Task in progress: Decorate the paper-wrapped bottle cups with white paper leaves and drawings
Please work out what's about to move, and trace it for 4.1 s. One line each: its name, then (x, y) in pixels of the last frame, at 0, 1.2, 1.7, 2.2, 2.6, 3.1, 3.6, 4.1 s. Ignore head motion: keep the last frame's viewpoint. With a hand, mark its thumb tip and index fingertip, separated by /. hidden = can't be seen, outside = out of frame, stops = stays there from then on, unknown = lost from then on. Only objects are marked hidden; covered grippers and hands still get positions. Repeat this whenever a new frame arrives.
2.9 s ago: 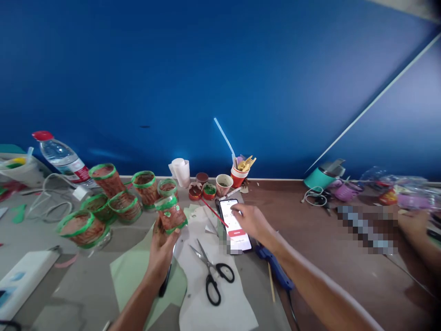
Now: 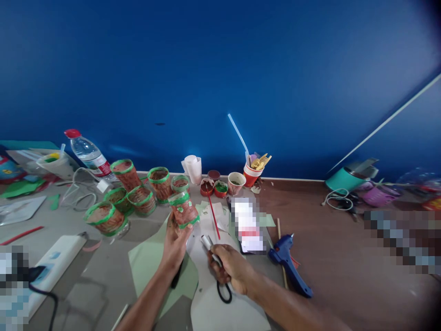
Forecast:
brown paper-wrapped cup with green rims and white leaves: (184, 211) (184, 211) (185, 208) (196, 215) (202, 221) stops
white marker pen: (216, 257) (222, 269) (222, 274) (228, 277) (227, 276) (229, 278) (228, 280) (229, 267)
white marker cap: (205, 242) (212, 241) (205, 247) (211, 249) (211, 247) (211, 250) (209, 254) hidden
left hand: (190, 221)/(182, 207) (191, 223)/(182, 207) (192, 223)/(183, 207) (196, 231)/(189, 214) (198, 236)/(194, 216) (191, 242)/(195, 216) (171, 232)/(177, 234) (223, 271)/(229, 264)
right hand: (210, 251)/(210, 259) (218, 239)/(213, 260) (213, 263)/(209, 266) (219, 265)/(216, 266) (219, 265)/(216, 265) (219, 269)/(217, 268) (218, 273)/(214, 272) (236, 276)/(230, 276)

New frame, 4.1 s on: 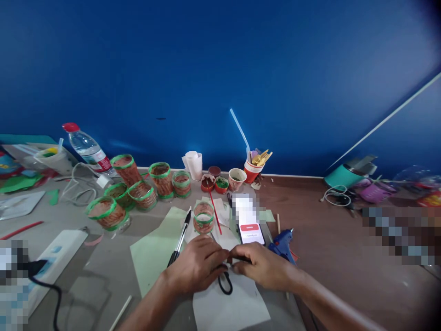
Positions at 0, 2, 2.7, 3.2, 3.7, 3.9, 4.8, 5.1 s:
white marker pen: (231, 260) hidden (282, 248) (276, 220) (257, 230) (241, 243) (233, 249) (233, 249)
left hand: (225, 264)/(230, 257) (229, 253)/(226, 266) (220, 256)/(228, 260) (202, 230)/(194, 206) unknown

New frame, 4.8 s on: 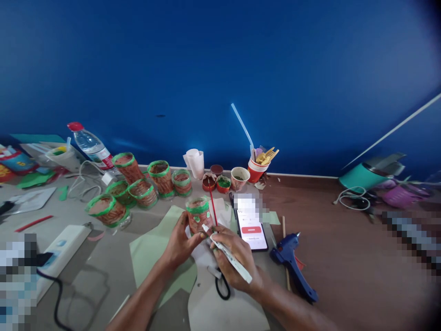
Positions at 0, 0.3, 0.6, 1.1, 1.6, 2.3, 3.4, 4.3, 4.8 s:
white marker pen: (228, 255) (228, 254) (231, 252) (231, 252) (235, 248) (235, 251) (234, 249) (232, 253) (233, 247)
right hand: (218, 252)/(212, 240) (219, 252)/(213, 239) (220, 248)/(215, 239) (222, 247)/(215, 240) (225, 242)/(218, 236) (225, 247)/(217, 243) (224, 244)/(215, 242) (223, 248)/(213, 246) (224, 243)/(215, 241)

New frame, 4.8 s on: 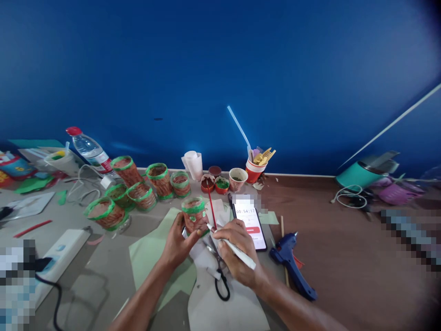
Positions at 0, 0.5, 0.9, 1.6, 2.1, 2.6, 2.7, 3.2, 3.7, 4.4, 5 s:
white marker pen: (232, 247) (230, 251) (230, 252) (228, 252) (231, 246) (236, 245) (236, 247) (230, 249) (234, 241) (236, 237) (228, 244)
left hand: (201, 227)/(195, 218) (203, 228)/(196, 223) (203, 228)/(196, 220) (203, 229)/(195, 221) (203, 227)/(195, 222) (201, 227)/(195, 220) (201, 227)/(195, 220) (203, 228)/(194, 220) (200, 227)/(195, 216) (194, 222)/(192, 211) (198, 225)/(195, 215)
right hand: (223, 243)/(214, 242) (220, 247)/(211, 245) (220, 248)/(212, 245) (218, 247)/(209, 246) (222, 242)/(214, 241) (225, 240)/(216, 239) (224, 243)/(215, 241) (220, 245)/(211, 244) (226, 236)/(217, 234) (229, 237)/(220, 225) (221, 242)/(211, 238)

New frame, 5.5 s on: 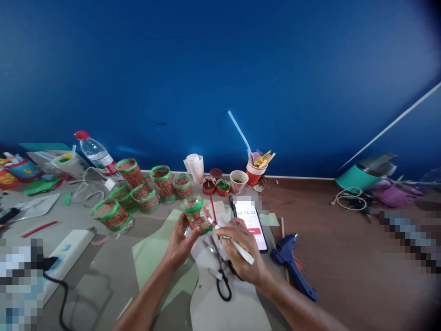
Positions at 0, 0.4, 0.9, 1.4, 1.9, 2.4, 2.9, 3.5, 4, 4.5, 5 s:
brown paper-wrapped cup with green rims and white leaves: (197, 215) (197, 215) (197, 215) (195, 213) (176, 207) (180, 206) (198, 214) (200, 219) stops
white marker pen: (232, 243) (232, 244) (230, 245) (228, 234) (226, 223) (237, 236) (238, 229) (234, 230) (225, 245) (200, 243) (199, 248)
white marker cap: (216, 274) (216, 274) (216, 274) (216, 274) (216, 274) (216, 274) (216, 274) (216, 274) (216, 274) (216, 274) (226, 249)
left hand: (200, 225)/(197, 215) (200, 224)/(196, 216) (201, 224)/(197, 216) (198, 222)/(193, 214) (180, 216)/(174, 208) (184, 215)/(178, 208) (201, 224)/(194, 213) (196, 229)/(192, 208) (193, 236)/(196, 225) (198, 245)/(204, 241) (194, 240)/(207, 236)
right hand: (224, 241)/(215, 238) (224, 242)/(214, 239) (223, 242)/(213, 240) (221, 241)/(217, 218) (225, 222)/(218, 209) (232, 238)/(225, 222) (241, 234)/(237, 217) (237, 235)/(232, 222) (227, 243)/(219, 232) (214, 246)/(208, 229) (218, 287)/(211, 283)

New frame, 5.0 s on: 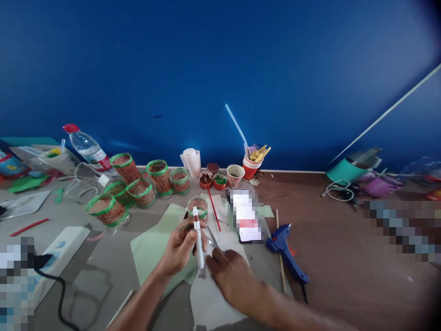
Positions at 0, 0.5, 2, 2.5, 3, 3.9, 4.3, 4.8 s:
white marker pen: (198, 239) (205, 242) (211, 248) (212, 246) (214, 248) (208, 248) (212, 245) (239, 237)
white marker cap: (225, 238) (236, 212) (222, 220) (222, 221) (223, 225) (218, 218) (221, 218) hidden
left hand: (193, 232)/(205, 228) (205, 236)/(215, 237) (216, 240)/(220, 244) (217, 239)/(216, 246) (218, 243)/(215, 252) (213, 233)/(215, 249) (213, 234)/(217, 246) (178, 216)/(173, 205)
right hand: (216, 276)/(209, 272) (239, 215)/(227, 207) (223, 216)/(225, 214) (224, 217)/(226, 216) (224, 223)/(226, 222) (213, 234)/(217, 209) (215, 233)/(220, 209) (236, 213)/(235, 197)

